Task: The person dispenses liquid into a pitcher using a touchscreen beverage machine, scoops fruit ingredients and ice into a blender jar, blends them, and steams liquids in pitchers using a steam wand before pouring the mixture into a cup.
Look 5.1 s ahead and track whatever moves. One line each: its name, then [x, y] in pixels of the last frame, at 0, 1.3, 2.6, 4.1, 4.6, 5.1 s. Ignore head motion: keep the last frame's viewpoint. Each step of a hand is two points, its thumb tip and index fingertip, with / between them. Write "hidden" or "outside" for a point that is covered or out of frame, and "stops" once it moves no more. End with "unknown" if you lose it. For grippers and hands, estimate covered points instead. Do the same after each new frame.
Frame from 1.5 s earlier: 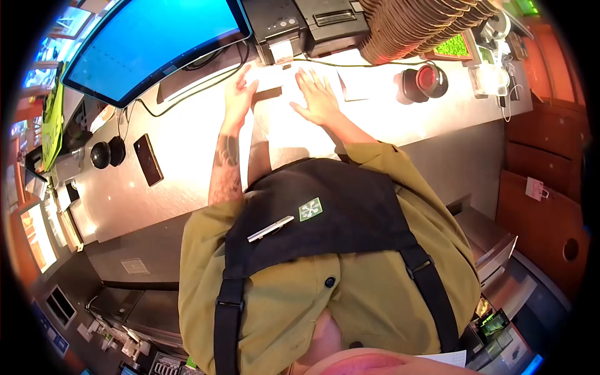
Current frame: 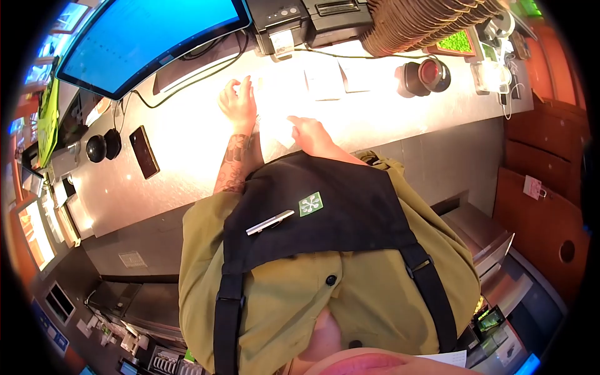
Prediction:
white paper receipt: [273, 114] [290, 105] hidden hidden hidden hidden
translucent plastic pitcher: hidden hidden hidden [142, 344] [142, 344] [135, 354]
left hand: [253, 88]/[252, 81] [301, 85]/[296, 60] [262, 307]/[261, 301] [142, 344]/[141, 343] [146, 342]/[145, 338] [139, 357]/[138, 354]
right hand: [296, 128]/[290, 118] [318, 152]/[312, 149] [277, 222]/[277, 216] [132, 278]/[132, 276] [116, 332]/[116, 332] [122, 362]/[120, 367]

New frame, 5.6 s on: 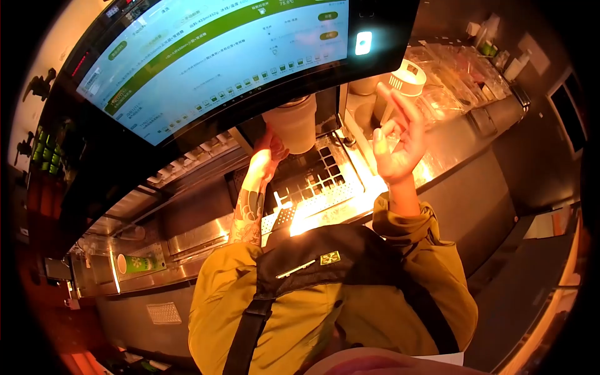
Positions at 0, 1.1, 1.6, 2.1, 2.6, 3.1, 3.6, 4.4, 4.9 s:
left hand: [267, 125]/[271, 145] [267, 120]/[269, 145] [266, 119]/[269, 143] [265, 119]/[268, 141] [264, 138]/[268, 158] [268, 123]/[271, 143] stops
right hand: [376, 130]/[397, 93] [329, 149]/[328, 116] [311, 90]/[318, 47] [273, 112]/[270, 50] [228, 172]/[203, 126] [258, 105]/[273, 35] [257, 81]/[295, 11] [272, 133]/[269, 88] [344, 117]/[361, 85]

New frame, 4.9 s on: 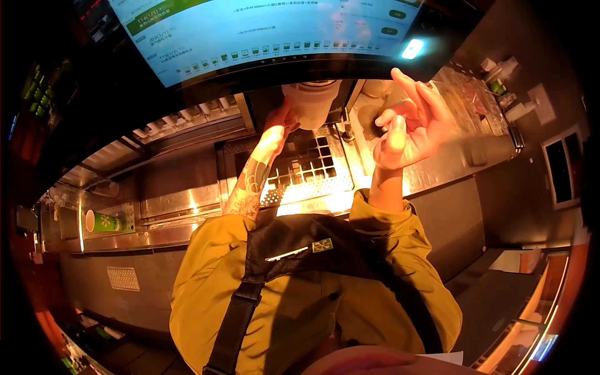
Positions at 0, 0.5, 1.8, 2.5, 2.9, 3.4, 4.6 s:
translucent plastic pitcher: [311, 103] [309, 106] [299, 133] stops
left hand: [286, 97]/[284, 117] [285, 106]/[281, 128] [269, 149]/[273, 150] [414, 226]/[412, 228] [452, 194]/[448, 197] [522, 165]/[518, 161] [516, 160]/[516, 161]
right hand: [397, 111]/[421, 88] [389, 120]/[412, 99] [376, 206]/[376, 202] [485, 220]/[485, 218] [463, 259]/[461, 262] [502, 225]/[501, 226] [520, 152]/[520, 152]

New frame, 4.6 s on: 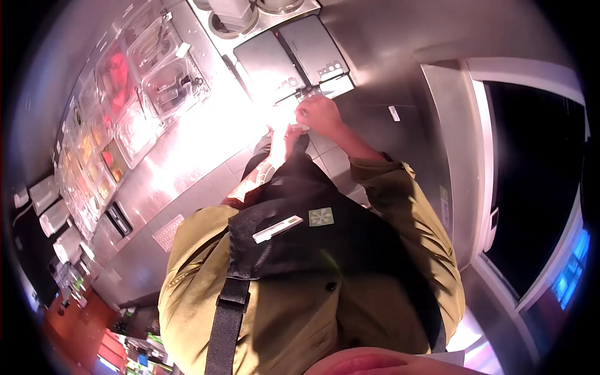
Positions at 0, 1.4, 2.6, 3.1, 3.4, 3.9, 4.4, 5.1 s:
white sticker label: [289, 111] [445, 115] hidden hidden hidden hidden hidden hidden
clear plastic cup: hidden hidden [280, 142] [167, 245] [136, 291] [102, 275] [89, 261] [80, 276]
right hand: [300, 111]/[302, 109] [409, 130]/[417, 129] [279, 146]/[279, 120] [172, 246]/[168, 228] [148, 293]/[137, 277] [112, 275]/[104, 266] [94, 260]/[86, 255] [91, 280]/[91, 279]

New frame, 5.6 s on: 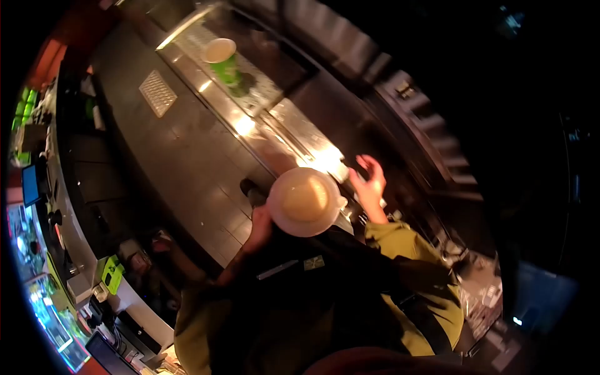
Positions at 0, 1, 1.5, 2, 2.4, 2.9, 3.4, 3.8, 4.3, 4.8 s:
translucent plastic pitcher: [305, 202] [98, 70] [96, 29] [108, 2] outside outside outside outside outside outside
green paper cup: [223, 62] [134, 17] outside stops
left hand: [274, 207]/[284, 213] [92, 82]/[94, 85] [90, 38]/[93, 38] [104, 7]/[107, 7] outside/[113, 2] outside/[115, 2] outside/[116, 2] outside outside/[122, 2] outside
right hand: [350, 171]/[364, 157] [125, 24]/[134, 12] [131, 1]/outside outside unknown

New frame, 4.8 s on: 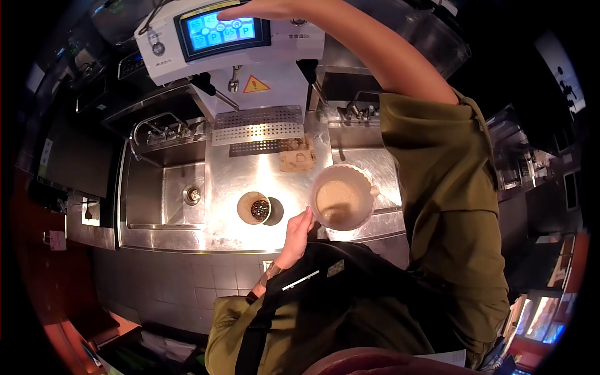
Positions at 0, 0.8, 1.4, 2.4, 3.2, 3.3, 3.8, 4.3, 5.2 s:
translucent plastic pitcher: [342, 197] [336, 131] [322, 100] [265, 109] stops
black square blender lid: hidden hidden hidden hidden [424, 2] outside [408, 114] [460, 193] hidden
black square blender lid: hidden hidden hidden hidden hidden hidden [434, 182] [478, 192] [498, 157]
clear blender jar: hidden hidden [437, 49] [437, 49] [437, 49] [437, 49] [437, 49] [437, 49] [469, 114]
left hand: [306, 208]/[313, 227] [318, 144]/[322, 160] [308, 123]/[319, 131] [248, 127]/[247, 128] [413, 3]/outside outside [398, 103]/[397, 100] [443, 191]/[441, 190] [414, 36]/[406, 31]
right hand: [229, 16]/outside [231, 22]/outside [234, 21]/outside [275, 9]/outside [508, 44]/[505, 42] [526, 81]/[521, 72] [464, 212]/[456, 208] [484, 207]/[477, 210] [493, 128]/[497, 136]

